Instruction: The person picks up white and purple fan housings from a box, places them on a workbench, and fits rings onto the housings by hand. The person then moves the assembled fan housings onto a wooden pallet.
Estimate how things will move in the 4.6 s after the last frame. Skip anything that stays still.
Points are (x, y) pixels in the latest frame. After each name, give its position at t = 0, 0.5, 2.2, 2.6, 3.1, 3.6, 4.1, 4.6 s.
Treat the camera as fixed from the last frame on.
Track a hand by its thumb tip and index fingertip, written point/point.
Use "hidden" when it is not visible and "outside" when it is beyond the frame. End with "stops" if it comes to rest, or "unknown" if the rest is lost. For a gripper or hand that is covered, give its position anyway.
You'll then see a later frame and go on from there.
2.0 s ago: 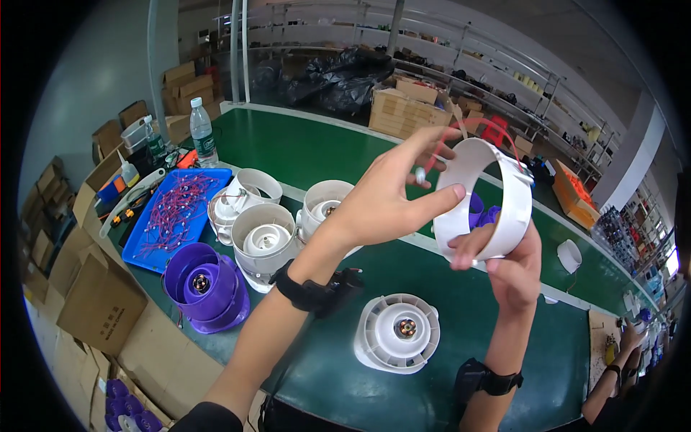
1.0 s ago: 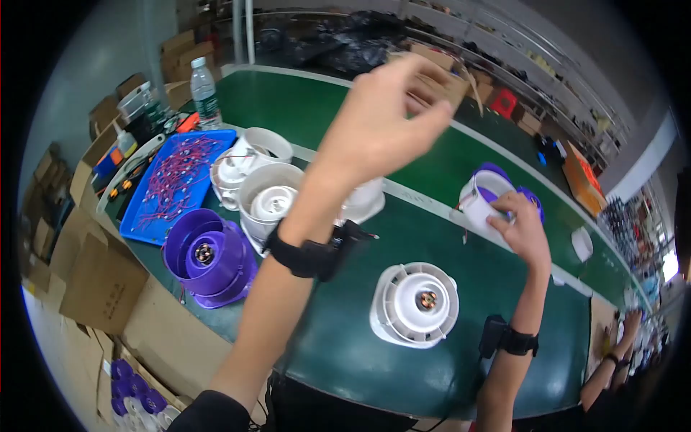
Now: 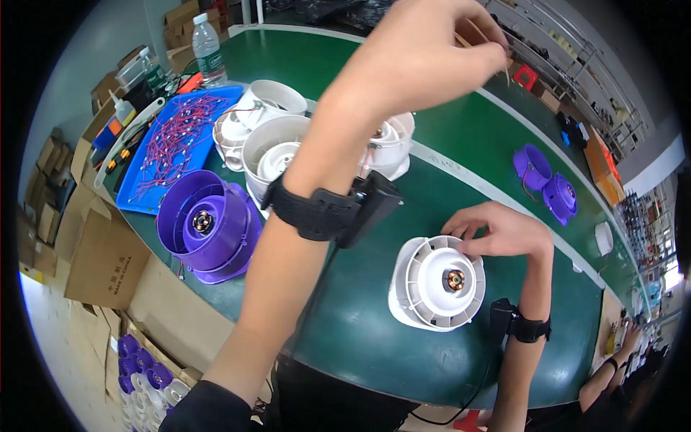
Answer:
white fan housing: (437, 283) (465, 216) (560, 188) stops
white plastic ring with wire: (387, 135) (387, 135) (476, 233) (504, 208) (606, 215) (634, 169) (613, 173) (636, 173)
left hand: (516, 47)/(508, 44) (484, 53)/(480, 51) (451, 192)/(454, 181) (503, 158)/(490, 138) (586, 198)/(573, 126) (571, 137)/(549, 116) (523, 58)/(530, 80) (572, 169)/(549, 89)
right hand: (462, 243)/(449, 231) (495, 215)/(482, 194) (501, 183)/(486, 174) (511, 189)/(501, 169) (584, 188)/(586, 146) (564, 220)/(585, 149) (575, 221)/(561, 183) (568, 187)/(557, 182)

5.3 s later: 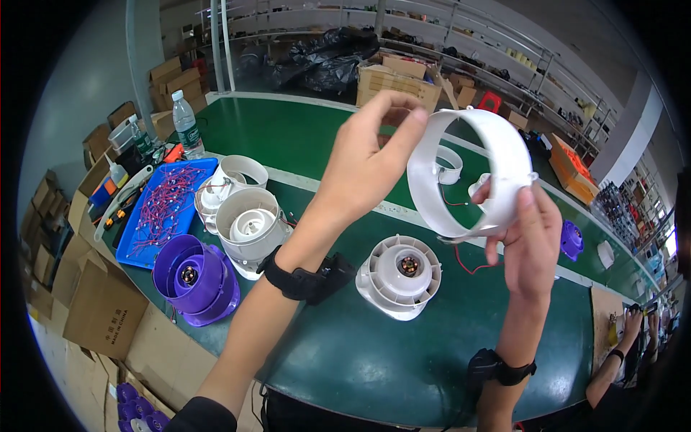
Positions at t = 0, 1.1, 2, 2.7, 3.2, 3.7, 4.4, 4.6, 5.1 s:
white plastic ring with wire: (470, 174) (406, 191) (270, 162) stops
white fan housing: (398, 276) (398, 276) (398, 276) (405, 264) (425, 177) (413, 167) (399, 155) stops
white plastic ring with wire: (250, 220) (250, 220) (250, 220) (250, 220) (250, 220) (250, 220) (246, 221) (300, 225) (495, 171)
white fan housing: (255, 238) (255, 238) (255, 238) (255, 238) (255, 238) (255, 238) (246, 239) (293, 241) (374, 267)
left hand: (430, 121)/(419, 111) (426, 140)/(405, 132) (367, 93)/(369, 125) (392, 140)/(389, 136) (342, 114)/(344, 109) (392, 143)/(396, 141) (466, 229)/(454, 221) (436, 170)/(432, 168) (431, 142)/(418, 85)
right hand: (525, 187)/(492, 186) (490, 185)/(475, 161) (411, 198)/(407, 194) (434, 244)/(418, 232) (440, 184)/(437, 186) (422, 173)/(428, 169) (265, 257)/(264, 240) (325, 263)/(317, 235) (493, 212)/(473, 176)

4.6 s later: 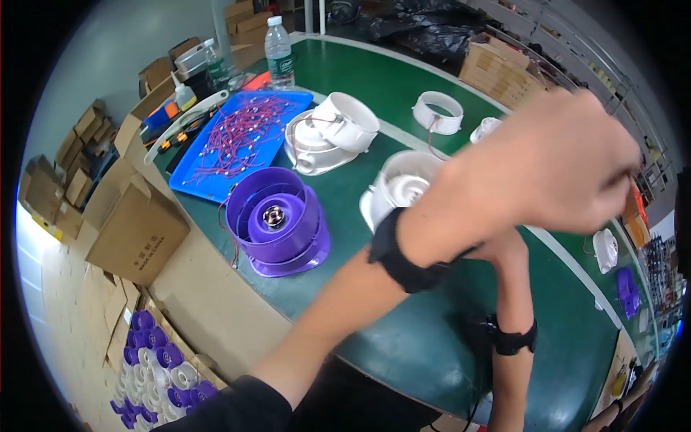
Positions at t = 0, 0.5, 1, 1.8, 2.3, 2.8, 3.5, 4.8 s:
white plastic ring with wire: (410, 184) (615, 194) (599, 199) (595, 199) (589, 198) (586, 199) (621, 204) (567, 170)
white fan housing: (397, 200) (466, 245) stops
left hand: (603, 182)/(594, 177) (595, 153)/(589, 95) (619, 214)/(609, 139) (621, 194)/(612, 153) (602, 227)/(616, 158) (607, 231)/(616, 159) (605, 189)/(607, 153) (550, 133)/(545, 122)
right hand: (428, 232)/(426, 200) (609, 230)/(599, 191) (591, 253)/(588, 213) (579, 247)/(584, 216) (566, 250)/(573, 233) (574, 253)/(576, 245) (642, 211)/(639, 212) (620, 192)/(623, 180)

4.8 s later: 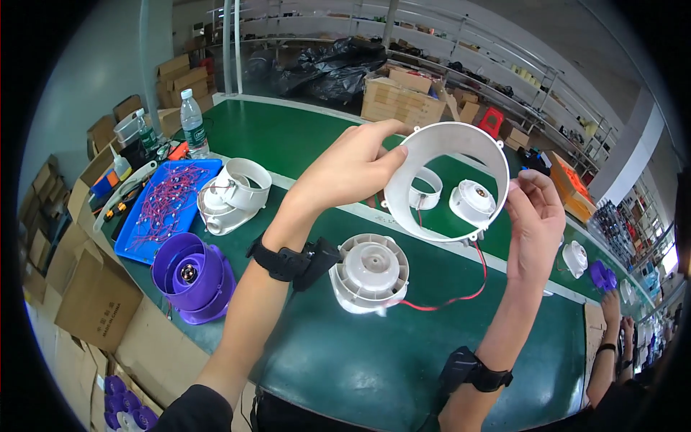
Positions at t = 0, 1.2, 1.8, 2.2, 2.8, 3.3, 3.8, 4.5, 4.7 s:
white plastic ring with wire: (447, 181) (424, 176) (435, 197) (382, 162) (315, 150) stops
white fan housing: (369, 273) (369, 273) (369, 273) (369, 273) (369, 273) (379, 259) (440, 205) (388, 169) (388, 169)
left hand: (407, 153)/(411, 144) (391, 149)/(399, 140) (379, 141)/(359, 145) (380, 145)/(383, 139) (320, 108)/(334, 107) (364, 128)/(371, 124) (366, 158)/(376, 152) (462, 210)/(458, 198) (502, 248)/(500, 231)
right hand: (511, 182)/(515, 169) (468, 189)/(475, 173) (433, 206)/(452, 189) (391, 177)/(393, 158) (371, 246)/(367, 214) (370, 274)/(381, 218) (405, 173)/(421, 143) (259, 211)/(250, 194) (197, 300)/(163, 267)

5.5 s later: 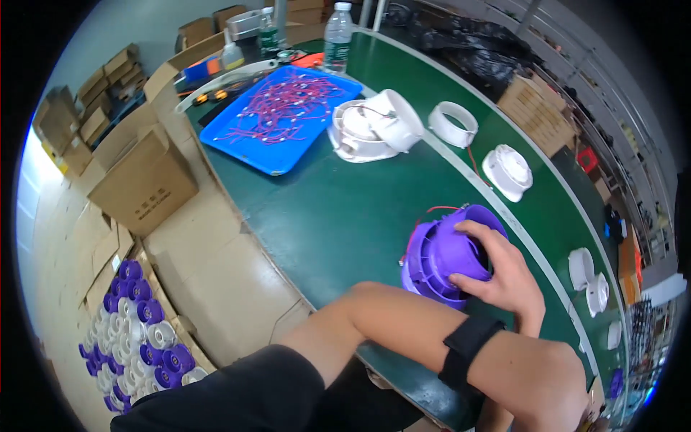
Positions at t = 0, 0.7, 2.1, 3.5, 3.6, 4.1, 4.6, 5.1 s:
purple plastic ring with wire: (466, 246) (530, 250) (575, 262) (615, 251) (612, 247) (594, 270) (597, 156) (608, 181)
purple fan housing: (439, 266) (481, 282) stops
left hand: (513, 377)/(529, 351) (565, 269)/(581, 239) (600, 208)/(591, 189) (623, 223)/(641, 163) (607, 257)/(648, 183) (579, 304)/(643, 238) (613, 105)/(616, 139) (627, 139)/(614, 141)
right hand: (458, 280)/(464, 227) (530, 262)/(533, 240) (624, 255)/(605, 236) (645, 267)/(639, 236) (648, 269)/(631, 243) (631, 251)/(605, 252) (598, 253)/(593, 237) (612, 242)/(590, 238)

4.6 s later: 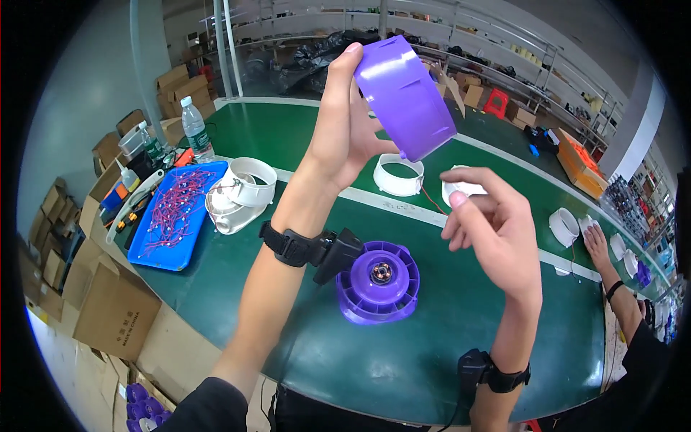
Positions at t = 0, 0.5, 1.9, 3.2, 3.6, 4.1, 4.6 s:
purple plastic ring with wire: (405, 98) (432, 112) (394, 162) (335, 157) stops
purple fan housing: (378, 282) (378, 282) (378, 282) (376, 286) (383, 237) (414, 160) (316, 154)
left hand: (350, 42)/(416, 65) (385, 58)/(414, 68) (359, 107)/(367, 89) (355, 110)/(371, 97) (341, 116)/(364, 100) (346, 108)/(365, 94) (374, 135)/(389, 128)
right hand: (456, 194)/(448, 180) (471, 169)/(449, 182) (416, 156)/(420, 168) (397, 256)/(382, 247) (424, 219)/(407, 215) (443, 155)/(446, 158) (347, 142)/(346, 134)

